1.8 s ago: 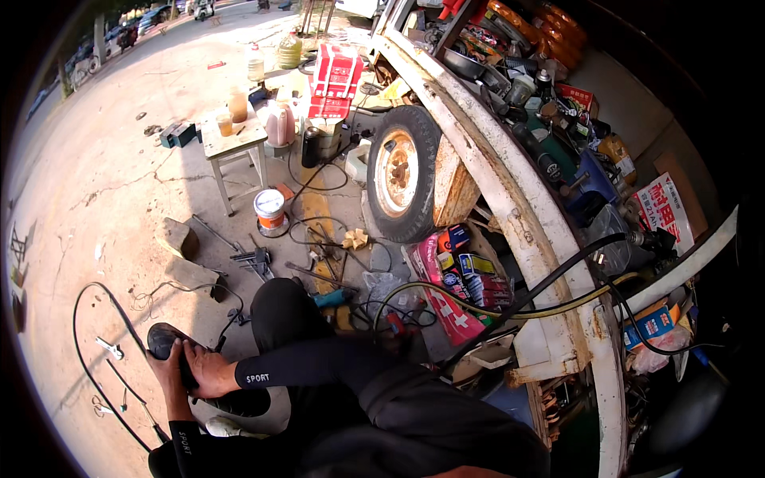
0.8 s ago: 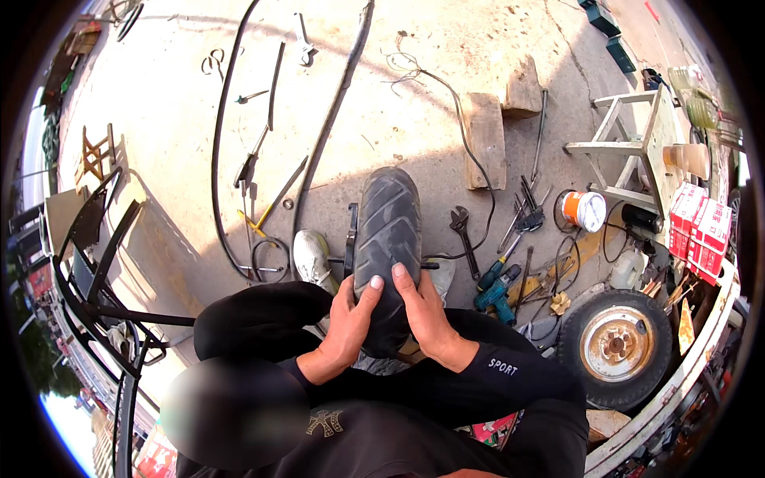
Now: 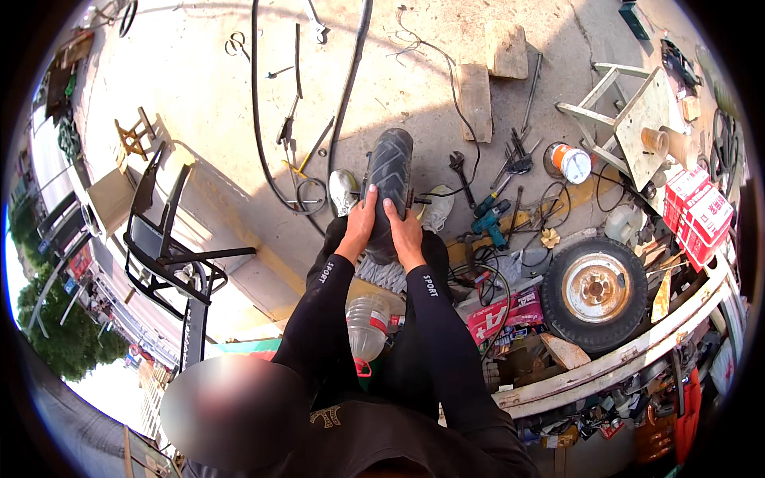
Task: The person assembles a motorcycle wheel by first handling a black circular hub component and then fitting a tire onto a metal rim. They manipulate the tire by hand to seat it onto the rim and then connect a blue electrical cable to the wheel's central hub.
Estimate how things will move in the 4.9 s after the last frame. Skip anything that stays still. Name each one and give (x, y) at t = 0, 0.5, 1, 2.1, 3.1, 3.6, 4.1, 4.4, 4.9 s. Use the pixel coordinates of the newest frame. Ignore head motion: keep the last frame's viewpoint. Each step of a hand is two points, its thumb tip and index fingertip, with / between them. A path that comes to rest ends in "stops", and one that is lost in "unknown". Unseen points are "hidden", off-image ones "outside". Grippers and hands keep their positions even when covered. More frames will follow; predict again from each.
black hub-motor wheel with tire and cable: (387, 189) (228, 342) hidden hidden hidden hidden hidden hidden hidden
left hand: (370, 185)/(374, 202) (182, 385)/(214, 342) unknown
right hand: (387, 200)/(396, 210) (232, 431)/(252, 378) unknown

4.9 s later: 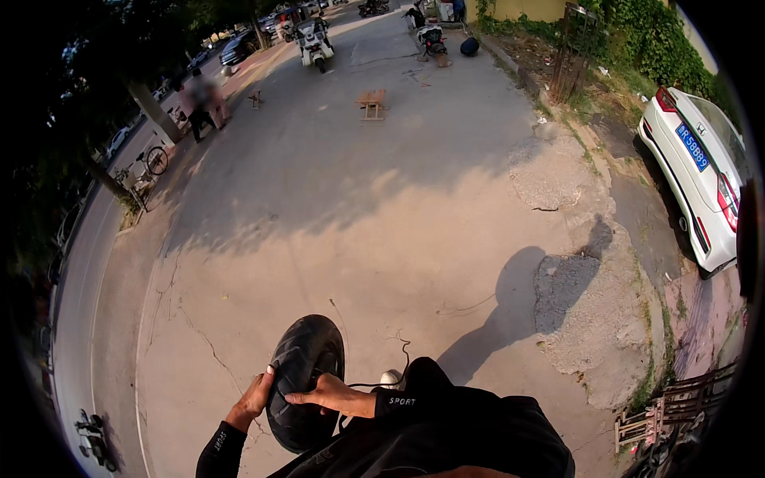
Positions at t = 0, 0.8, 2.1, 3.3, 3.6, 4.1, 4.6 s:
black hub-motor wheel with tire and cable: (306, 380) (367, 135) (441, 40) (455, 28) (456, 39) (451, 61) (448, 60)
left hand: (265, 368)/(286, 378) (347, 125)/(349, 149) (433, 33)/(433, 44) (452, 23)/(452, 31) (454, 35)/(453, 42) (447, 58)/(448, 64) (448, 56)/(441, 62)
right hand: (287, 400)/(300, 400) (363, 117)/(362, 136) (439, 32)/(438, 41) (454, 24)/(456, 29) (455, 34)/(458, 40) (450, 56)/(454, 61) (449, 57)/(450, 63)

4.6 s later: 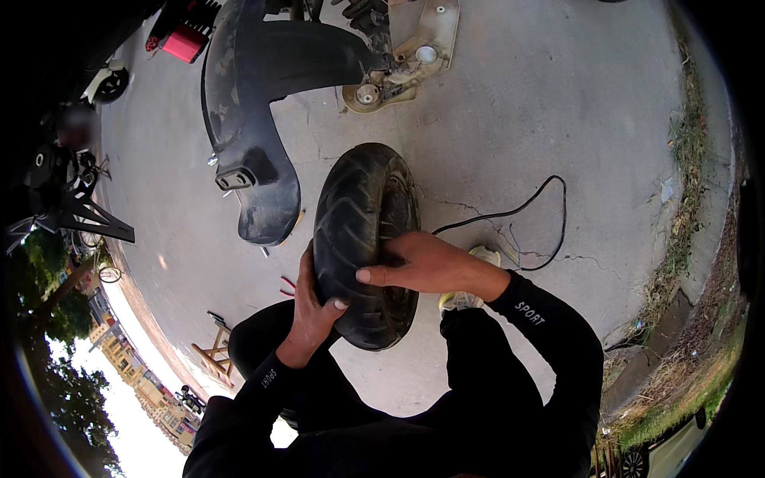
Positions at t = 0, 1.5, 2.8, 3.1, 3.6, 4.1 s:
black hub-motor wheel with tire and cable: (367, 243) (356, 240) (353, 210) (353, 200) (349, 179) (344, 176)
beige swingarm cover: (412, 66) (443, 65) (529, 84) stops
left hand: (349, 292)/(320, 238) (319, 276)/(301, 218) (269, 184)/(302, 166) (261, 191)/(284, 172) (259, 182)/(292, 158) (252, 194)/(281, 170)
right hand: (361, 271)/(384, 262) (473, 73)/(475, 78) (434, 207)/(439, 200) (428, 199)/(433, 194) (425, 170)/(427, 170) (477, 126)/(477, 129)

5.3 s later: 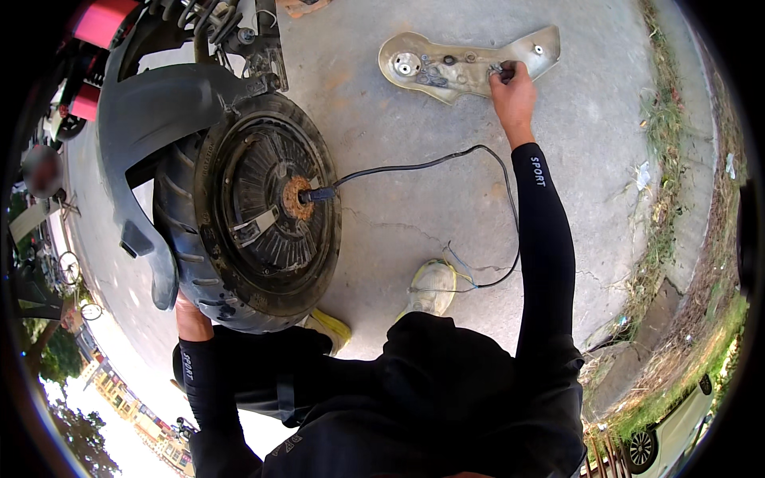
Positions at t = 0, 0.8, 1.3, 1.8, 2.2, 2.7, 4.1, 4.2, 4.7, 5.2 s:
metal axle adjuster bracket: (503, 74) (403, 173) (340, 182) (339, 191) (340, 190) (334, 190) (330, 188) (354, 185) (431, 197) (426, 195)
left hand: (161, 270)/(191, 244) (166, 241)/(188, 212) (170, 236)/(185, 211) (166, 246)/(184, 217) (166, 244)/(186, 217) (167, 248)/(184, 217) (159, 243)/(175, 211) (158, 243)/(174, 212) (159, 249)/(175, 217) (157, 273)/(169, 241)
right hand: (495, 75)/(498, 70) (437, 162)/(426, 156) (362, 186)/(360, 179) (353, 204)/(355, 195) (349, 204)/(348, 189) (342, 209)/(344, 194) (338, 198)/(354, 207) (356, 190)/(370, 199) (437, 205)/(447, 207) (462, 79)/(462, 66)

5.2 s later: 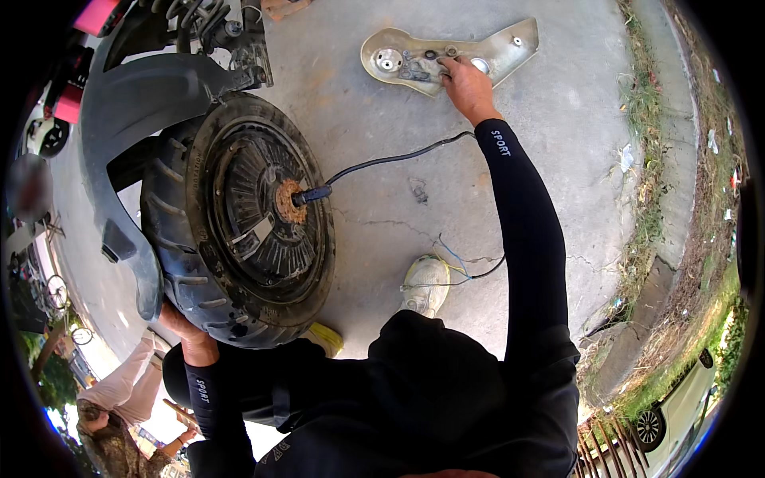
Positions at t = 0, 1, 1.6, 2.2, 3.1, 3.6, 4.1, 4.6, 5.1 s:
thin metal washer: (445, 60) (450, 131) (389, 173) (338, 183) (308, 193) (307, 193) (304, 192) (304, 192) hidden
left hand: (145, 290)/(156, 255) (145, 274)/(163, 232) (158, 266)/(178, 228) (154, 267)/(169, 229) (154, 264)/(171, 226) (155, 265)/(172, 227) (150, 262)/(167, 224) (147, 264)/(170, 225) (137, 263)/(157, 226)
right hand: (446, 75)/(445, 62) (453, 147)/(464, 141) (392, 185)/(398, 183) (342, 193)/(346, 186) (323, 200)/(316, 181) (325, 201)/(320, 181) (335, 194)/(319, 177) (326, 197)/(322, 179) (429, 200)/(436, 187)

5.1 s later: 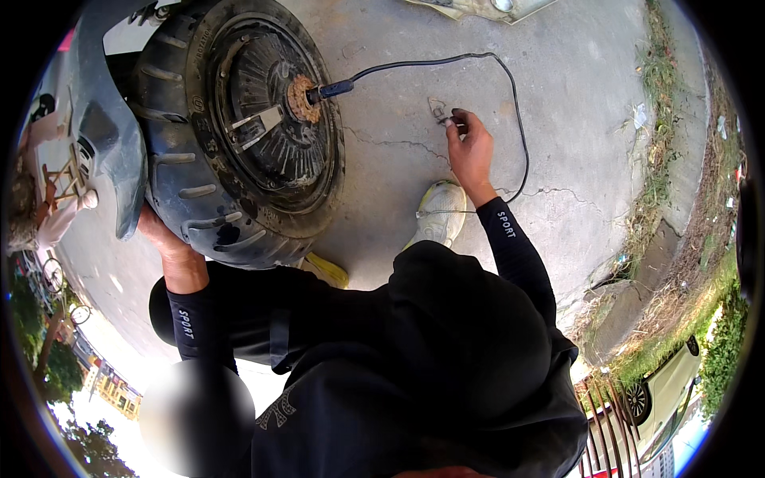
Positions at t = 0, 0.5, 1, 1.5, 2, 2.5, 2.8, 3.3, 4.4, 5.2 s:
metal axle adjuster bracket: (439, 112) (437, 111) (381, 80) (355, 87) (343, 91) (339, 90) (346, 93) (349, 88) (330, 103) (330, 103)
right hand: (445, 122)/(452, 110) (431, 125)/(447, 114) (382, 103)/(381, 90) (359, 110)/(367, 94) (353, 118)/(356, 98) (349, 120)/(351, 101) (352, 115)/(360, 97) (360, 111)/(374, 116) (362, 130)/(372, 109) outside

